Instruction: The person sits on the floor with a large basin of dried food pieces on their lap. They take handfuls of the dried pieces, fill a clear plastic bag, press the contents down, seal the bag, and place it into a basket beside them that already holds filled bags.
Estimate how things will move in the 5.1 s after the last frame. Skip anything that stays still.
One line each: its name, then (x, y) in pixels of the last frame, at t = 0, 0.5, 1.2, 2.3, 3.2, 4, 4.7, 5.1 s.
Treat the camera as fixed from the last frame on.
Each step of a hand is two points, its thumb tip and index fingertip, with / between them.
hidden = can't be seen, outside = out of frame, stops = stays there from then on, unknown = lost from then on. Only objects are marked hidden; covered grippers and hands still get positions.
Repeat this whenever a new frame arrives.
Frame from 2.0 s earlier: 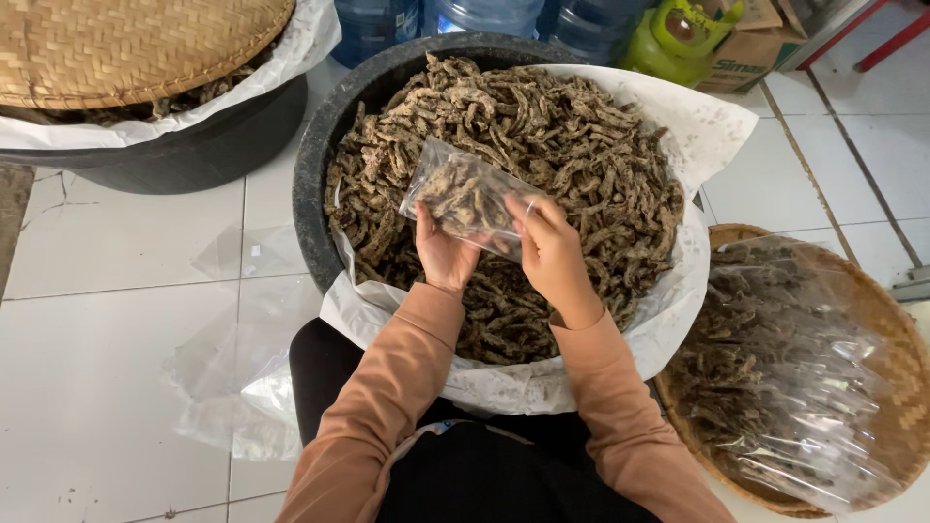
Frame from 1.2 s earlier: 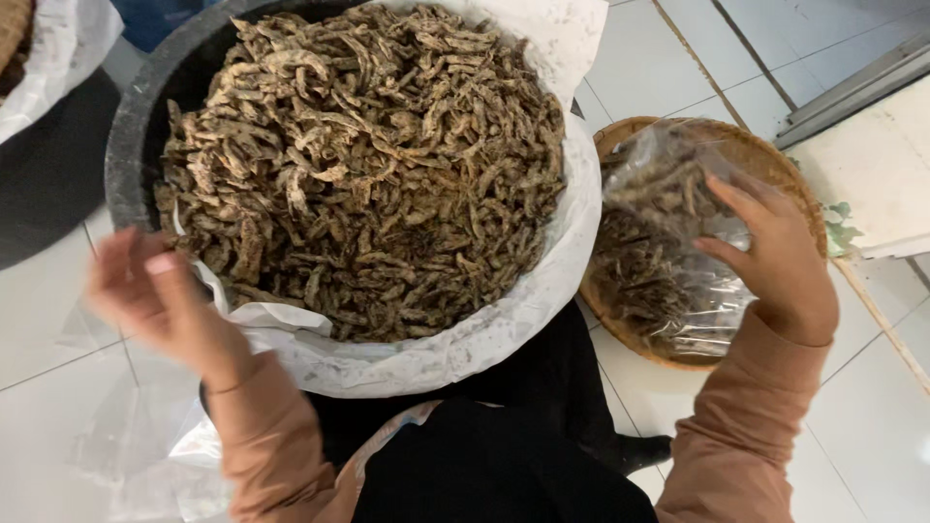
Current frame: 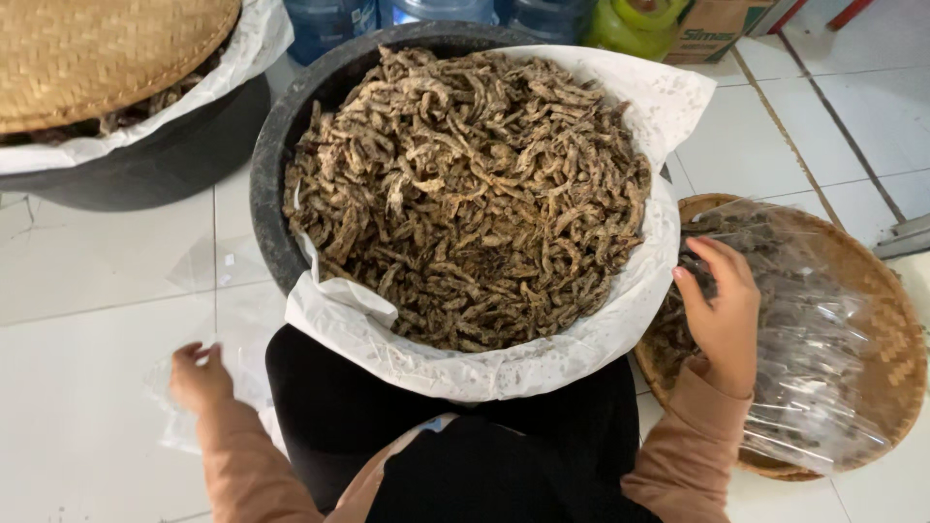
clear plastic bag: (211, 375) (212, 374) (202, 348) (447, 189) (396, 138) (421, 180) (467, 186) (459, 177)
handful of dried food pieces: hidden hidden hidden hidden hidden hidden (593, 143) (571, 168)
left hand: (219, 335)/(200, 339) (194, 361)/(192, 362) (154, 342)/(151, 333) (455, 193)/(424, 163) (468, 229)/(444, 172) (397, 150)/(377, 112) (406, 167)/(439, 171) (399, 164)/(426, 171)
right hand: (678, 274)/(693, 244) (581, 260)/(584, 232) (511, 224)/(508, 194) (495, 166)/(478, 158) (440, 202)/(431, 165) (415, 223)/(399, 176) (565, 185)/(583, 143) (595, 147)/(603, 140)

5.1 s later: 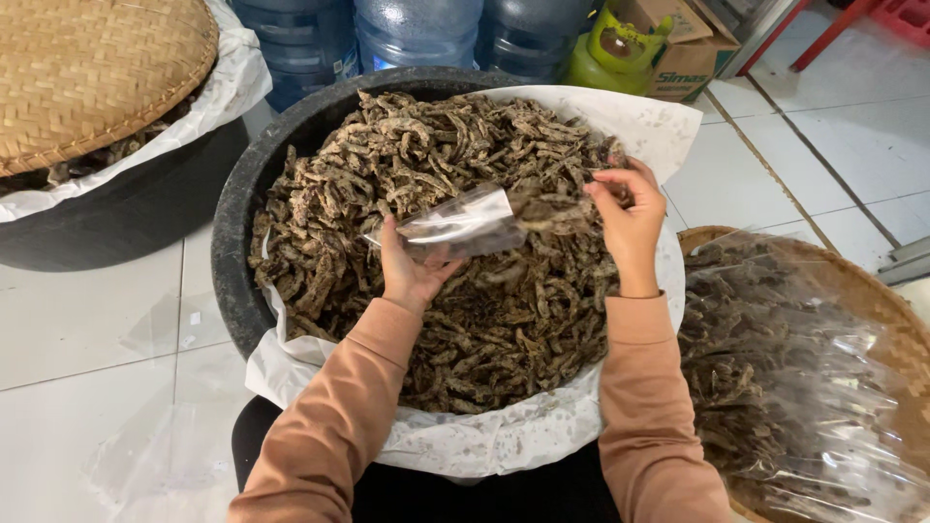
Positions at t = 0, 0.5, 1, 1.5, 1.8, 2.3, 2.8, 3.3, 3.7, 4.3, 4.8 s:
clear plastic bag: (450, 225) (459, 228) (477, 241) (418, 203) (428, 206) (459, 239) (402, 189) (434, 209) (457, 218) (453, 214) (476, 227)
handful of dried food pieces: hidden hidden hidden (494, 233) (535, 173) (490, 230) hidden hidden hidden hidden hidden
handful of dried food pieces: hidden hidden hidden hidden hidden hidden hidden (505, 210) (592, 166) (539, 183) (525, 199)
left hand: (386, 215)/(417, 222) (401, 222)/(431, 233) (416, 224)/(449, 228) (351, 216)/(390, 205) (360, 218)/(397, 209) (410, 209)/(449, 213) (323, 218)/(370, 190) (361, 221)/(399, 206) (384, 223)/(427, 214) (384, 225)/(421, 216) (412, 221)/(453, 216)
right hand: (593, 185)/(601, 177) (587, 194)/(588, 193) (555, 195)/(563, 190) (495, 258)/(484, 235) (544, 198)/(555, 184) (506, 237)/(491, 218) (486, 252)/(495, 192) (494, 228)/(489, 198) (599, 190)/(662, 155) (544, 211)/(578, 174) (543, 205)/(561, 194)

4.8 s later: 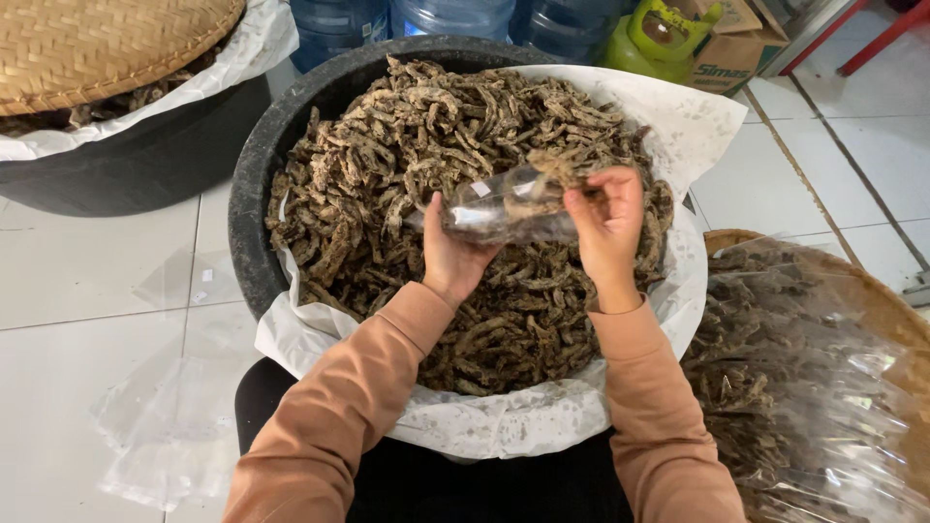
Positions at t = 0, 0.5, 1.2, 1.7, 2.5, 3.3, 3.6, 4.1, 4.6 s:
clear plastic bag: (497, 208) (475, 204) (461, 201) (453, 179) (402, 172) (451, 187) (410, 165) (425, 173) (458, 184)
handful of dried food pieces: (552, 182) (507, 211) hidden hidden hidden hidden hidden hidden hidden
dried food piece: hidden hidden hidden hidden (508, 190) (487, 197) hidden hidden hidden
dried food piece: hidden hidden hidden hidden hidden hidden hidden (515, 175) (496, 210)
left hand: (433, 196)/(474, 194) (400, 188)/(443, 179) (377, 171)/(409, 151) (384, 174)/(416, 160) (338, 181)/(358, 162) (388, 186)/(423, 180) (340, 187)/(369, 168) (361, 182)/(392, 170) (422, 182)/(454, 174)
right hand: (570, 189)/(590, 180) (538, 213)/(538, 194) (516, 244)/(513, 240) (507, 231)/(481, 209) (525, 187)/(527, 182) (506, 214)/(500, 201) (460, 243)/(427, 229) (523, 197)/(539, 194) (498, 212)/(505, 179)

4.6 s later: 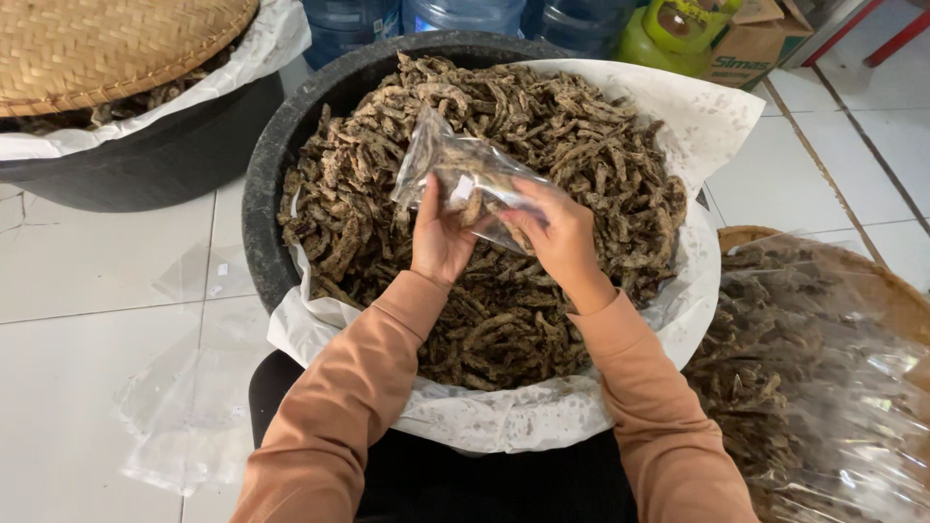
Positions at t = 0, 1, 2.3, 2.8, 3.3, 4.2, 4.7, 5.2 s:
clear plastic bag: (468, 180) (459, 201) (714, 261) (831, 488) (817, 463) hidden hidden hidden
clear plastic bag: hidden hidden hidden hidden hidden (199, 399) (170, 361) (562, 179)
left hand: (432, 178)/(464, 170) (440, 188)/(463, 184) (623, 267)/(622, 252) (229, 313)/(208, 291) (187, 366)/(139, 372) (249, 413)/(179, 409) (121, 369)/(123, 349) (506, 195)/(489, 204)
right hand: (507, 208)/(515, 176) (519, 260)/(516, 255) (746, 339)/(741, 295) (842, 500)/(829, 462) (771, 398)/(757, 407) (731, 343)/(739, 333) (508, 191)/(505, 174) (645, 173)/(619, 162)

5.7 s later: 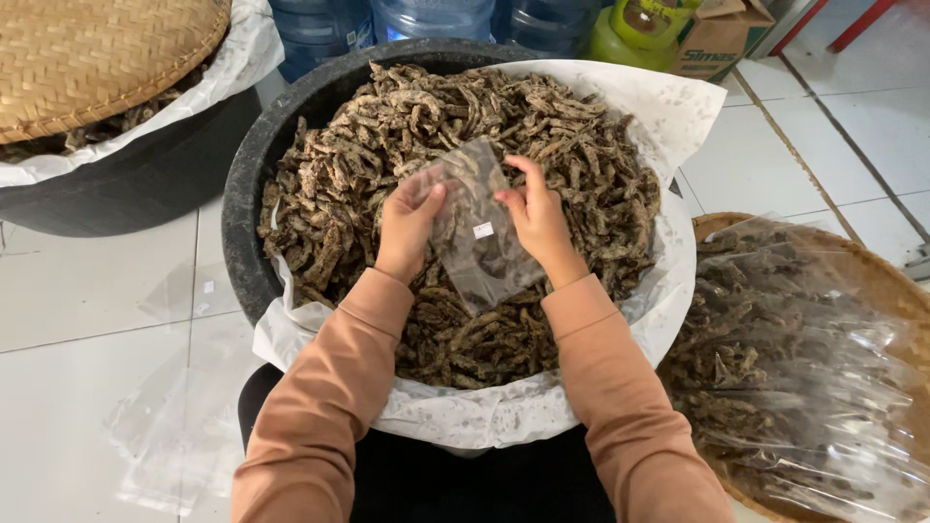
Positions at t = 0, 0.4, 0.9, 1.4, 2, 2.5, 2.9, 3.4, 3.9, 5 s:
clear plastic bag: (474, 225) (473, 221) (466, 201) (453, 204) (444, 180) (376, 198) (429, 190) (431, 189) (430, 190) (421, 185)
left hand: (444, 186)/(448, 173) (452, 190)/(454, 180) (462, 196)/(422, 192) (476, 259)/(431, 185) (453, 207)/(443, 164) (333, 164)/(317, 147) (343, 188)/(373, 182) (350, 189)/(405, 178) (352, 191)/(397, 181) (334, 192)/(382, 179)
right hand: (503, 185)/(514, 158) (511, 193)/(522, 167) (511, 193)/(502, 182) (487, 220)/(478, 208) (453, 224)/(426, 191) (452, 240)/(437, 219) (579, 167)/(589, 162) (536, 174)/(542, 151) (555, 177)/(564, 150) (545, 214)/(558, 166)

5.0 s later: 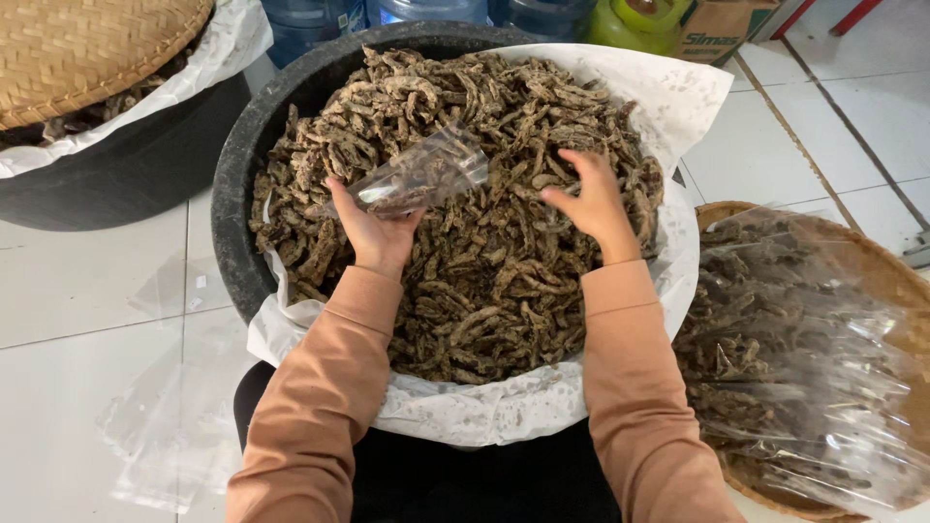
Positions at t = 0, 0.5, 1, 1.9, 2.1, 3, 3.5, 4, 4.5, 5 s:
clear plastic bag: (417, 174) (440, 180) (447, 187) (412, 159) (418, 163) (443, 177) (462, 195) (459, 205) (444, 206) (410, 181)
handful of dried food pieces: (555, 177) (582, 147) (561, 164) hidden hidden hidden hidden hidden hidden hidden
handful of dried food pieces: hidden hidden hidden hidden (563, 194) (553, 176) (554, 180) (496, 202) hidden hidden
left hand: (327, 183)/(376, 169) (351, 185)/(410, 171) (360, 190)/(420, 176) (317, 193)/(389, 163) (324, 190)/(396, 163) (353, 191)/(413, 169) (374, 201)/(436, 183) (372, 197)/(435, 180) (377, 180)/(424, 164) (337, 192)/(360, 163)
right hand: (545, 204)/(558, 154) (585, 162)/(585, 131) (557, 176)/(564, 145) (558, 231)/(559, 199) (567, 212)/(562, 191) (548, 190)/(550, 180) (527, 184)/(528, 162) (495, 215)/(493, 187) (496, 219)/(485, 203) (475, 228)/(487, 205)

